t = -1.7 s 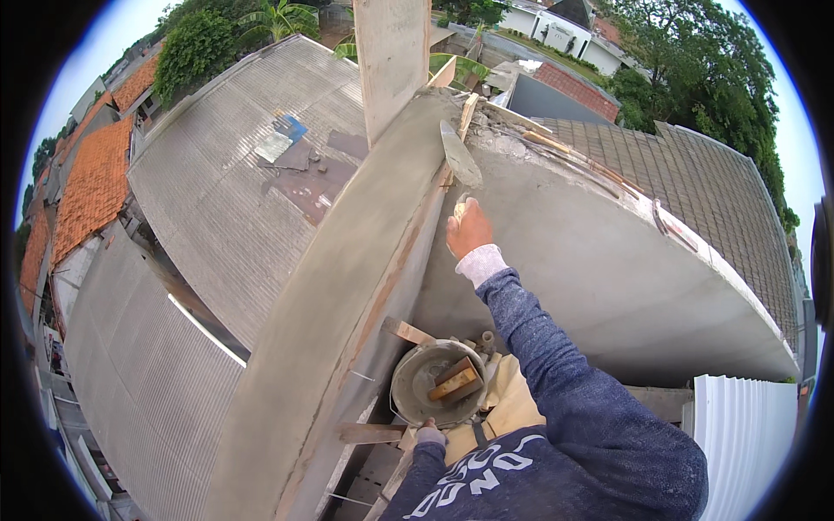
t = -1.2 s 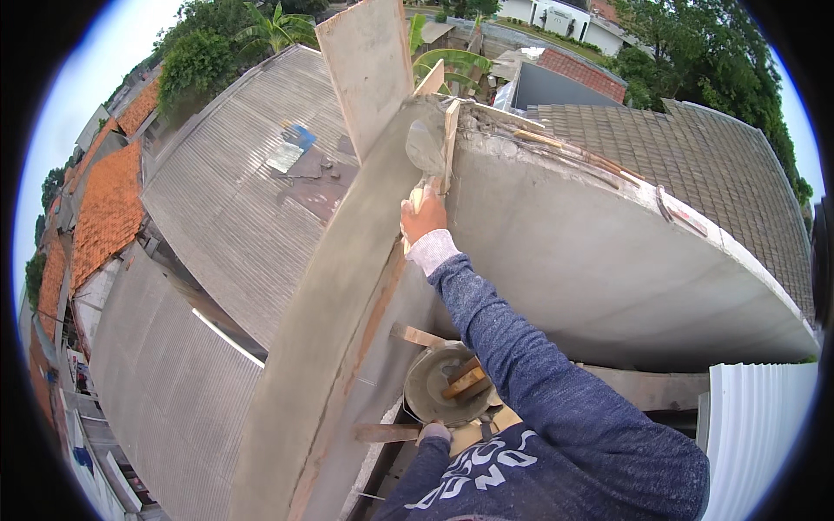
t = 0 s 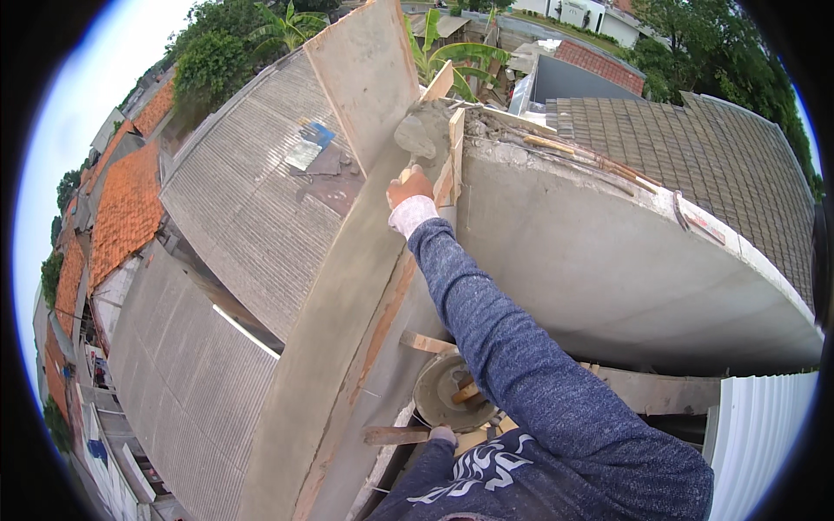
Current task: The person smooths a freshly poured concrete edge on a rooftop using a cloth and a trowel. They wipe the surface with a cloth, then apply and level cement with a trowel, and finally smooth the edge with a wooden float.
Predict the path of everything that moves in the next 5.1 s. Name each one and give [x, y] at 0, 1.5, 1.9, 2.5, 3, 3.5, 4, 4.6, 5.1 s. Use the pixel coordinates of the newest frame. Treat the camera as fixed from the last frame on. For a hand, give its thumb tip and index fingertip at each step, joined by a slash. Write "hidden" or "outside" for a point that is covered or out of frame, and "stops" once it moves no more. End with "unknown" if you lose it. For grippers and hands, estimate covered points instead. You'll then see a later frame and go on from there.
steel trowel with wooden handle: [416, 146] [418, 152] [434, 158] [445, 166] [440, 155] [427, 147] [443, 136] [443, 145] [444, 144]
left hand: [456, 442]/[447, 428] [461, 436]/[446, 428] [462, 438]/[454, 429] [454, 422]/[452, 421] [459, 428]/[458, 426] [461, 418]/[461, 418] [461, 430]/[457, 427] [459, 428]/[456, 425] [455, 415]/[448, 418]
right hand: [396, 183]/[412, 172] [395, 185]/[415, 169] [426, 171]/[432, 169] [445, 178]/[455, 178] [439, 157]/[448, 161] [422, 150]/[431, 155] [436, 136]/[447, 142] [440, 146]/[449, 152] [436, 148]/[449, 154]

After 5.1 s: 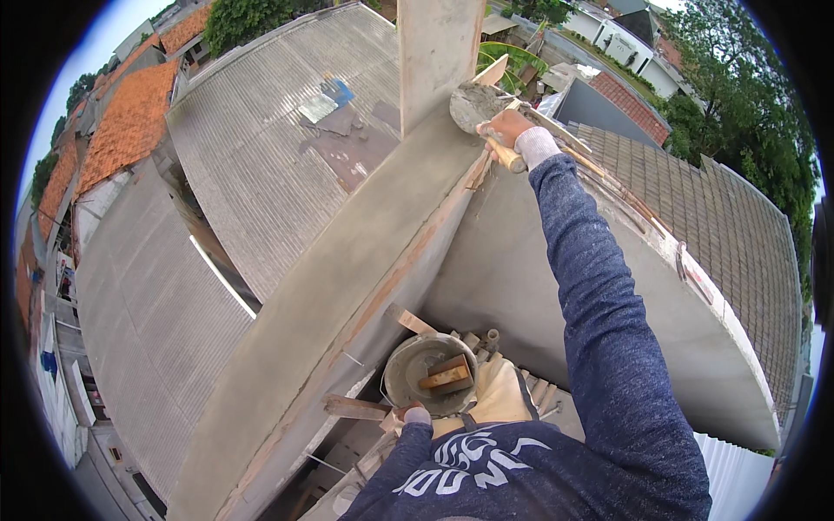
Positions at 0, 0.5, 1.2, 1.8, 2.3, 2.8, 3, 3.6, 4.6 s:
steel trowel with wooden handle: [481, 128] [480, 123] [479, 147] [481, 149] [481, 137] [465, 123] [465, 122] [466, 122] [475, 108]
left hand: [414, 402]/[405, 403] [387, 390]/[380, 379] [258, 360]/[236, 359] stops
right hand: [472, 129]/[482, 139] [475, 121]/[485, 128] [477, 158]/[484, 168] [485, 152]/[487, 163] [473, 144]/[482, 151] [460, 127]/[475, 133] [460, 122]/[471, 134] [463, 124]/[474, 133] [470, 114]/[479, 116]

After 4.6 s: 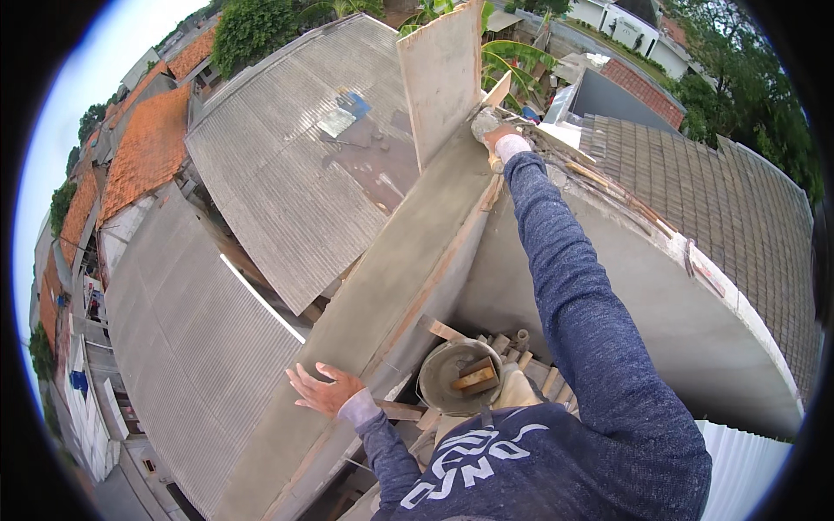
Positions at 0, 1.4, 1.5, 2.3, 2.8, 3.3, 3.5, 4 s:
steel trowel with wooden handle: [487, 133] [491, 169] [491, 178] [474, 181] [487, 162] [482, 155] [489, 138] [470, 213]
right hand: [482, 139]/[492, 140] [491, 179]/[497, 183] [489, 182]/[496, 188] [474, 189]/[484, 196] [483, 167]/[495, 172] [477, 158]/[492, 163] [479, 143]/[492, 149] [469, 225]/[471, 218]

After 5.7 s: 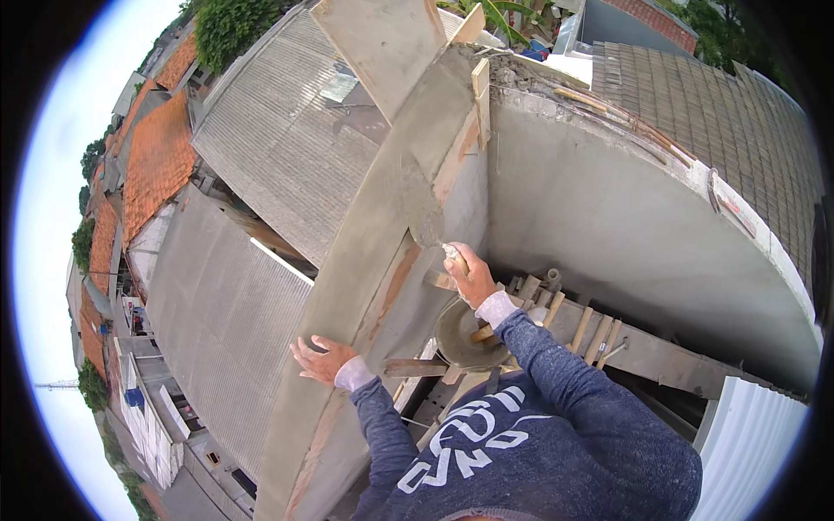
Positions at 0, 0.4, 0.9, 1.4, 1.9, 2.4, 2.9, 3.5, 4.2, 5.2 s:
steel trowel with wooden handle: [434, 232] [464, 188] [472, 182] [498, 258] [507, 301] [477, 341] [482, 348] stops
wooden plastering float: [483, 331] [483, 331] [483, 331] [483, 331] [483, 331] [483, 331] [500, 319] [492, 317] [510, 310] [422, 197]
right hand: [449, 263]/[452, 247] [464, 207]/[457, 206] [476, 197]/[468, 197] [502, 289]/[509, 284] [535, 328]/[537, 311] [487, 352]/[495, 341] [484, 332]/[484, 323] [491, 329]/[491, 321] [538, 292]/[531, 297] [435, 224]/[447, 195]

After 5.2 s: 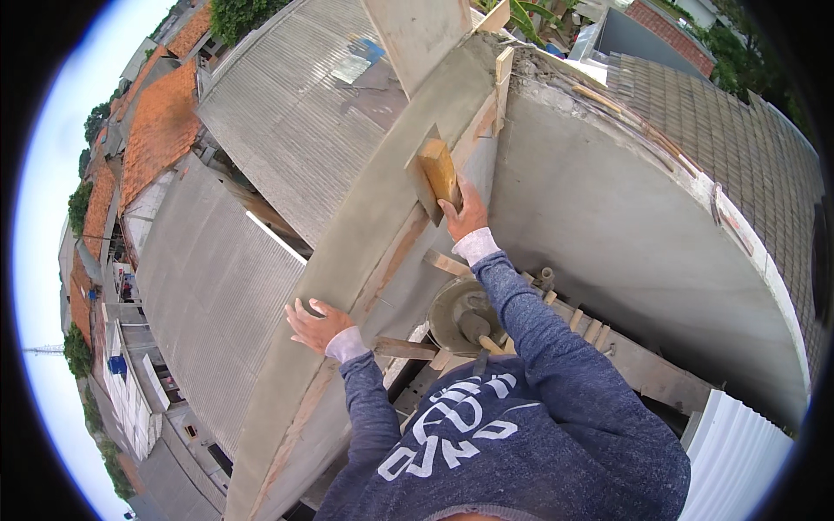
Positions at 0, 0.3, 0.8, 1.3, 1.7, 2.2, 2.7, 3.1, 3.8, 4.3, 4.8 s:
wooden plastering float: [435, 173] [453, 220] [498, 141] [467, 80] [469, 123] [468, 77] [472, 110] [473, 76] [474, 74] [476, 66] [473, 91]
right hand: [444, 203]/[458, 175] [466, 245]/[476, 219] [517, 165]/[521, 127] [473, 95]/[477, 72] [482, 144]/[483, 115] [472, 93]/[475, 69] [479, 129]/[478, 99] [475, 99]/[480, 79] [476, 95]/[483, 79] [474, 87]/[486, 77] [487, 113]/[484, 81]

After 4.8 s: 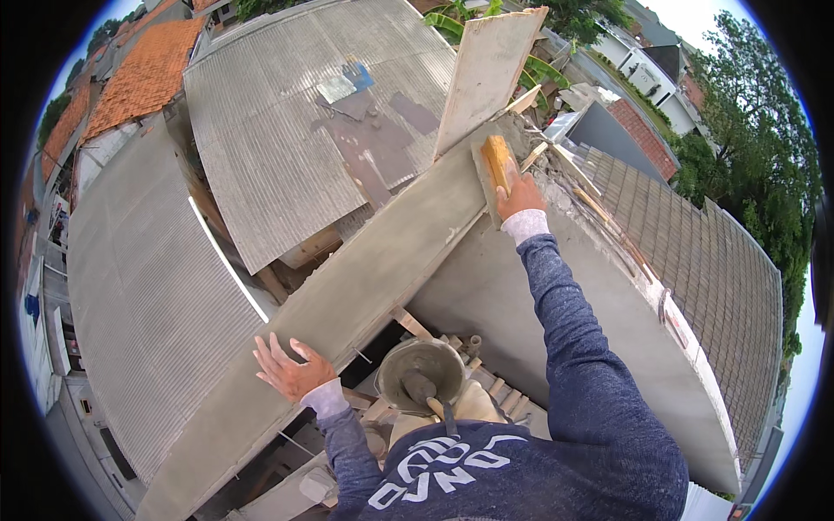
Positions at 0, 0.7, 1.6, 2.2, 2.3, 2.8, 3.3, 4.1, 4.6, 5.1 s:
wooden plastering float: [496, 171] [484, 191] [442, 248] [442, 231] [397, 295] [468, 193] [479, 197] [489, 205] [421, 256] [413, 285]
right hand: [501, 195]/[508, 164] [482, 209]/[490, 189] [459, 261]/[453, 228] [450, 251]/[457, 218] [422, 303]/[418, 262] [472, 211]/[481, 181] [489, 213]/[498, 181] [497, 223]/[507, 192] [443, 270]/[445, 229] [440, 294]/[435, 252]

